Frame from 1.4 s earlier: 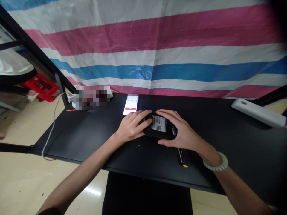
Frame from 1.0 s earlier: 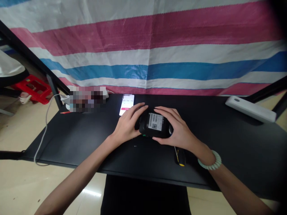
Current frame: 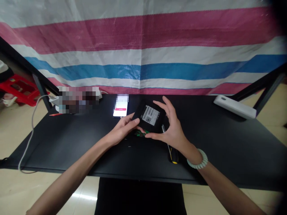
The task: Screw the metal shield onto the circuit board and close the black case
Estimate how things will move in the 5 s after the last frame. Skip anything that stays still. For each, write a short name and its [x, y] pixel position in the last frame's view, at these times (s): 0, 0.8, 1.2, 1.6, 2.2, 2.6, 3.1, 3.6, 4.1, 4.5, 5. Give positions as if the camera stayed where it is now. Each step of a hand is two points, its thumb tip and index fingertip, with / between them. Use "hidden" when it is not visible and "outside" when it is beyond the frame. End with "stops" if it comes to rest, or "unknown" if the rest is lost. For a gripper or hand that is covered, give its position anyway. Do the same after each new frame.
black case cover with white label: [149, 116] [143, 122] [144, 122] [148, 122] [149, 130] [148, 132] [151, 126] [142, 113] [142, 119] [144, 140] [139, 121]
left hand: [139, 121]/[143, 123] [132, 110]/[133, 119] [126, 110]/[130, 123] [135, 113]/[141, 124] [135, 114]/[147, 121] [135, 113]/[148, 120] [139, 117]/[148, 121] [138, 116]/[139, 113] [139, 116]/[135, 110] [148, 132]/[149, 114] [136, 112]/[134, 108]
right hand: [146, 133]/[163, 97] [162, 118]/[157, 108] [162, 117]/[157, 113] [163, 114]/[160, 109] [157, 117]/[155, 106] [157, 117]/[155, 107] [165, 111]/[164, 104] [167, 112]/[163, 105] [160, 116]/[158, 114] [153, 129]/[145, 117] [147, 129]/[149, 110]

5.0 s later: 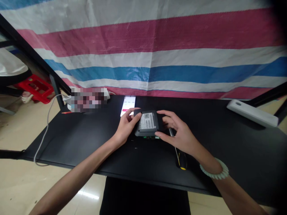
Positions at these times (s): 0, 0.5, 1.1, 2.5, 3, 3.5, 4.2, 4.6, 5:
black case cover with white label: [147, 123] [149, 130] stops
left hand: [144, 114]/[141, 110] [148, 118]/[145, 114] [140, 117]/[142, 117] [148, 144]/[153, 118] [148, 143]/[153, 118] [148, 142]/[153, 118] [151, 142]/[154, 118] stops
right hand: [155, 132]/[157, 112] [153, 143]/[148, 120] [155, 137]/[152, 122] [155, 137]/[151, 123] [155, 139]/[152, 124] [155, 138]/[150, 121] stops

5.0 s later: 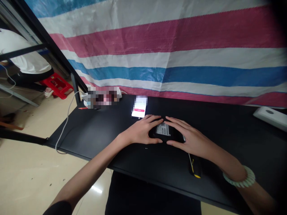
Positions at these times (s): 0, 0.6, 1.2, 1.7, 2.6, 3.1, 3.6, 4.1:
black case cover with white label: [163, 131] [163, 131] [163, 130] [163, 131] [165, 141] stops
black and yellow screwdriver: [196, 165] [196, 165] [196, 165] [196, 165] [196, 165] [196, 165] [197, 163] [214, 167]
left hand: [162, 143]/[166, 120] [160, 141]/[166, 120] [156, 135]/[163, 115] [156, 128]/[158, 118] [164, 144]/[165, 128] [138, 137]/[140, 136] [143, 147]/[144, 147] [138, 147]/[140, 150]
right hand: [168, 140]/[164, 122] [168, 140]/[164, 123] [169, 140]/[164, 121] [171, 137]/[166, 120] [177, 148]/[172, 133] [195, 159]/[202, 147] [194, 160]/[200, 151] [213, 164]/[219, 157]

